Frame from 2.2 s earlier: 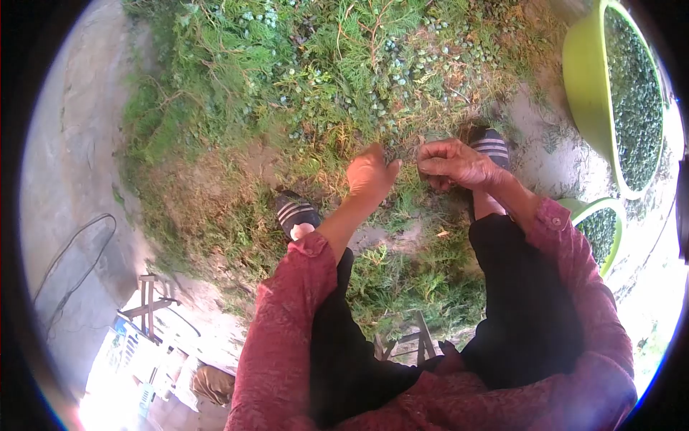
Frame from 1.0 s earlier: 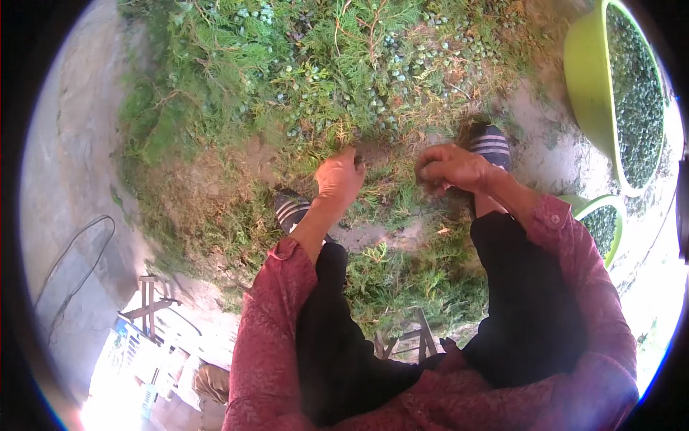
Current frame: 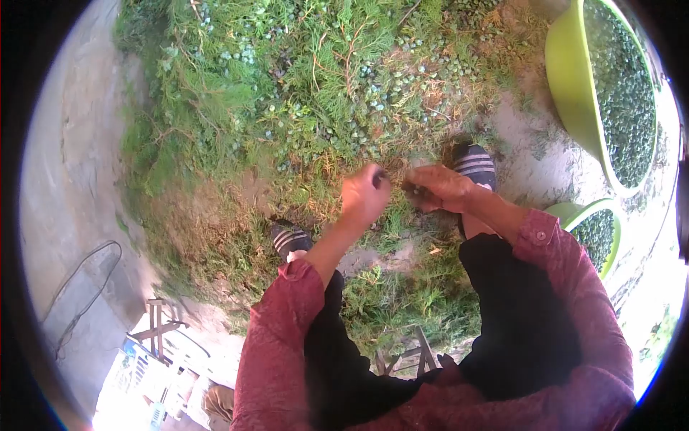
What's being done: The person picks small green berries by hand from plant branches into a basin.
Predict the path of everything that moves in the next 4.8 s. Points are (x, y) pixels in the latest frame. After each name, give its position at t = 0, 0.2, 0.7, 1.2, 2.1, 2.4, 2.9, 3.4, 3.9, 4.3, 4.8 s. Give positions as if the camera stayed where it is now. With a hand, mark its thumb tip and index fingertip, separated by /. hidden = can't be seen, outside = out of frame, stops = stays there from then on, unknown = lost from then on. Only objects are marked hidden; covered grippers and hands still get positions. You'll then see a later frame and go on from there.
left hand: (393, 182)/(382, 175) (401, 179)/(389, 171) (397, 182)/(387, 175) (380, 155)/(369, 149) (402, 186)/(396, 174) (374, 155)/(368, 150) (406, 194)/(401, 172) (351, 245)/(346, 215) (346, 185)/(337, 178) (361, 209)/(358, 206) (349, 183)/(342, 176)

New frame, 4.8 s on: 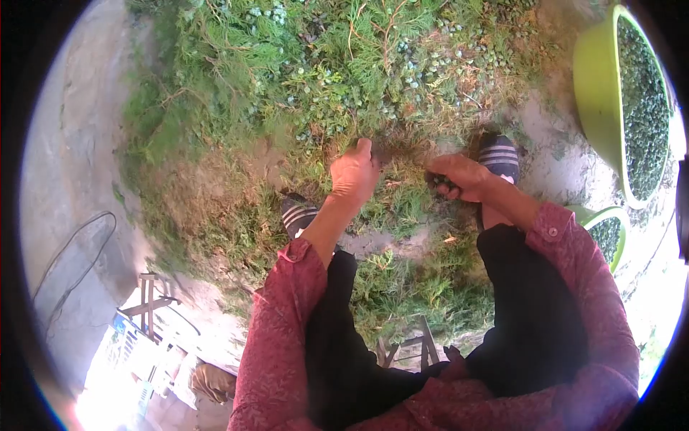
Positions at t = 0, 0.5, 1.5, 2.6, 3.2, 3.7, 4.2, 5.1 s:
handful of small green berries: (439, 182) (437, 188) (424, 179) (443, 179) (437, 189) (436, 183) (440, 206) (428, 185)
left hand: (374, 159)/(367, 152) (384, 167)/(380, 152) (405, 179)/(397, 168) (397, 143)/(391, 138) (384, 146)/(378, 142) (421, 177)/(417, 163) (374, 229)/(367, 225) (356, 162)/(339, 132)
right hand: (427, 164)/(430, 177) (421, 172)/(424, 185) (414, 163)/(412, 174) (429, 160)/(428, 172) (421, 176)/(423, 181) (423, 165)/(420, 175) (426, 204)/(425, 210) (416, 168)/(414, 181)

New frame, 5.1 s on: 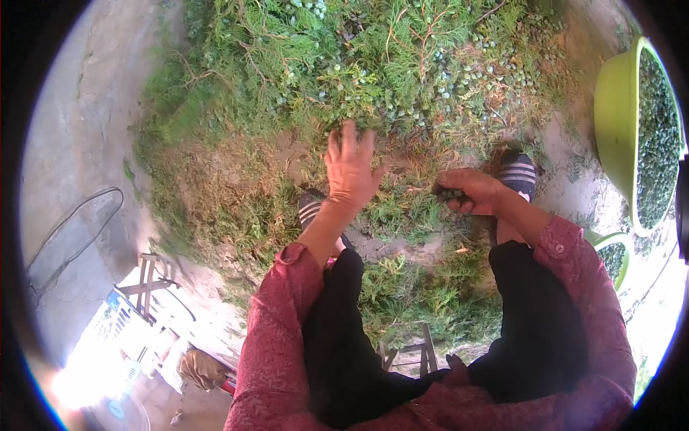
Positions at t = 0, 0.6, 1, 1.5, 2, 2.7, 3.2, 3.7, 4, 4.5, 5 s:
handful of small green berries: (451, 195) (454, 199) (455, 199) (456, 196) (461, 200) (458, 180) (455, 196) (451, 200) (448, 197) (439, 194) (439, 188)
left hand: (382, 165)/(369, 133) (392, 212)/(393, 191) (396, 153)/(388, 139) (448, 196)/(446, 185) (394, 143)/(390, 136) (445, 186)/(439, 172) (386, 161)/(383, 155) (358, 174)/(354, 166) (370, 183)/(364, 172) (349, 160)/(342, 148) (387, 177)/(385, 165)
right hand: (441, 177)/(438, 189) (442, 185)/(442, 197) (443, 184)/(440, 194) (446, 177)/(441, 186) (446, 185)/(445, 194) (454, 165)/(445, 174) (446, 181)/(442, 190) (439, 186)/(438, 192) (433, 182)/(432, 189) (426, 179)/(424, 187) (430, 172)/(424, 182)

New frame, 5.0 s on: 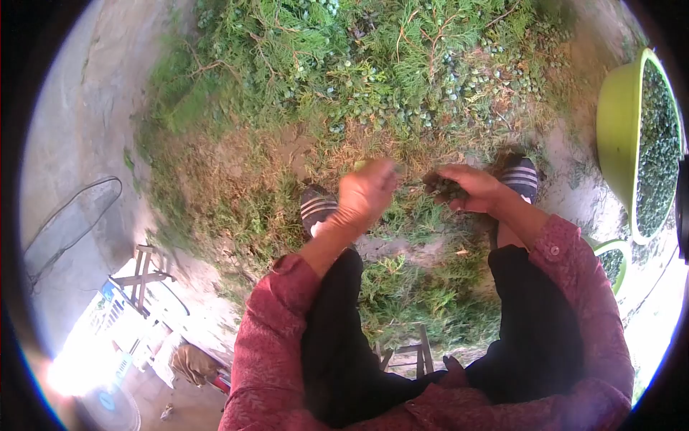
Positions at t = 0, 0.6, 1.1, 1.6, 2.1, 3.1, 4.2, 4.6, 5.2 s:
handful of small green berries: (444, 187) (455, 197) (454, 196) (458, 198) (464, 197) (454, 201) (492, 190) (481, 200) (486, 200)
small green cypress sprig: hidden hidden hidden hidden (375, 161) (424, 212) (402, 250) hidden hidden
left hand: (392, 174)/(392, 162) (338, 133)/(332, 126) (355, 146)/(353, 139) (344, 118)/(334, 92) (373, 166)/(365, 166) (427, 223)/(426, 222) (394, 242)/(392, 234) (423, 185)/(426, 177) (408, 170)/(404, 163)
right hand: (435, 171)/(429, 181) (443, 183)/(437, 185) (438, 179)/(433, 186) (440, 184)/(440, 190) (445, 181)/(445, 188) (439, 223)/(433, 207) (483, 173)/(478, 169) (464, 184)/(466, 181) (473, 185)/(471, 183)

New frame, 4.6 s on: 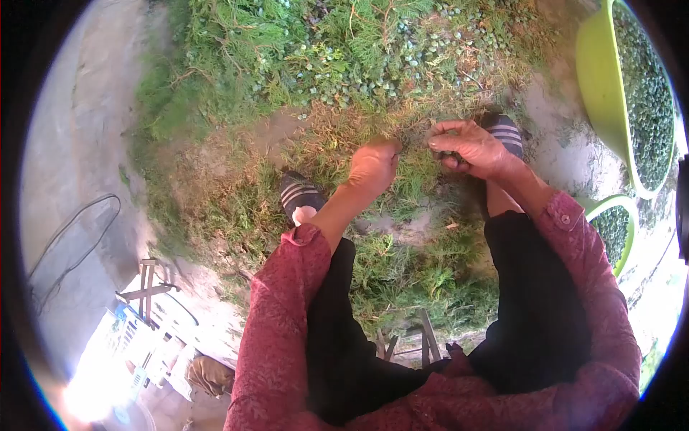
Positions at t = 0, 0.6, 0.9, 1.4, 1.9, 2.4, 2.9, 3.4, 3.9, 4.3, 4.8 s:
handful of small green berries: (452, 157) (459, 158) (453, 164) (444, 163) (442, 164) (432, 167) (435, 156) (445, 154) hidden hidden hidden
left hand: (395, 155)/(397, 147) (376, 141)/(371, 135) (377, 177)/(375, 172) (370, 182)/(369, 174) (365, 184)/(364, 177) (334, 131)/(328, 122) (305, 117)/(302, 111) (438, 165)/(445, 143) (364, 200)/(363, 185) (374, 198)/(372, 180) (376, 205)/(374, 189)
right hand: (430, 142)/(433, 141) (441, 142)/(440, 142) (432, 148)/(434, 148) (423, 150)/(426, 149) (424, 150)/(425, 151) (415, 154)/(411, 159) (418, 143)/(415, 151) (419, 129)/(413, 136) (631, 262)/(631, 256) (599, 179)/(602, 158) (433, 164)/(408, 147)

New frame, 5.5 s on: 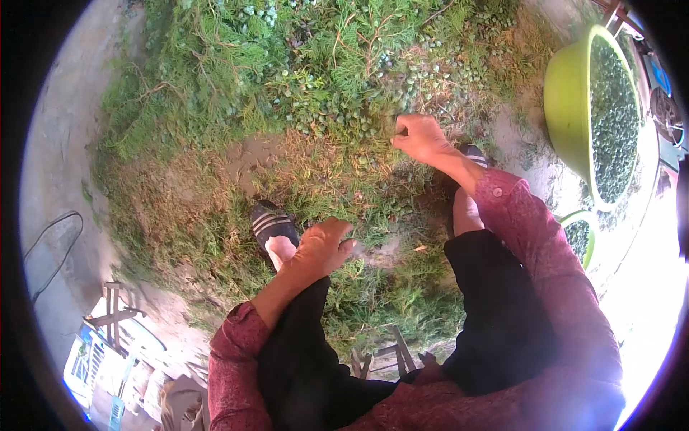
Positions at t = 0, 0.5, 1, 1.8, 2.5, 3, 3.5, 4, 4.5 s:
leafy cypress sprig with berries: (379, 119) (363, 156) (314, 193) (384, 227) (359, 279) (359, 355) (371, 344) (373, 360) (334, 345)
left hand: (353, 244)/(350, 231) (363, 224)/(361, 219) (334, 212)/(336, 210) (387, 250)/(386, 238) (366, 314)/(370, 329) (374, 371)/(383, 377) (380, 374)/(383, 370) (388, 376)/(394, 373) (355, 372)/(354, 364)
right hand: (396, 139)/(409, 129) (387, 180)/(390, 180) (388, 205)/(385, 197) (420, 226)/(407, 191) (420, 231)/(370, 220) (373, 324)/(360, 312) (381, 234)/(375, 243) (385, 341)/(365, 325) (399, 305)/(362, 289)

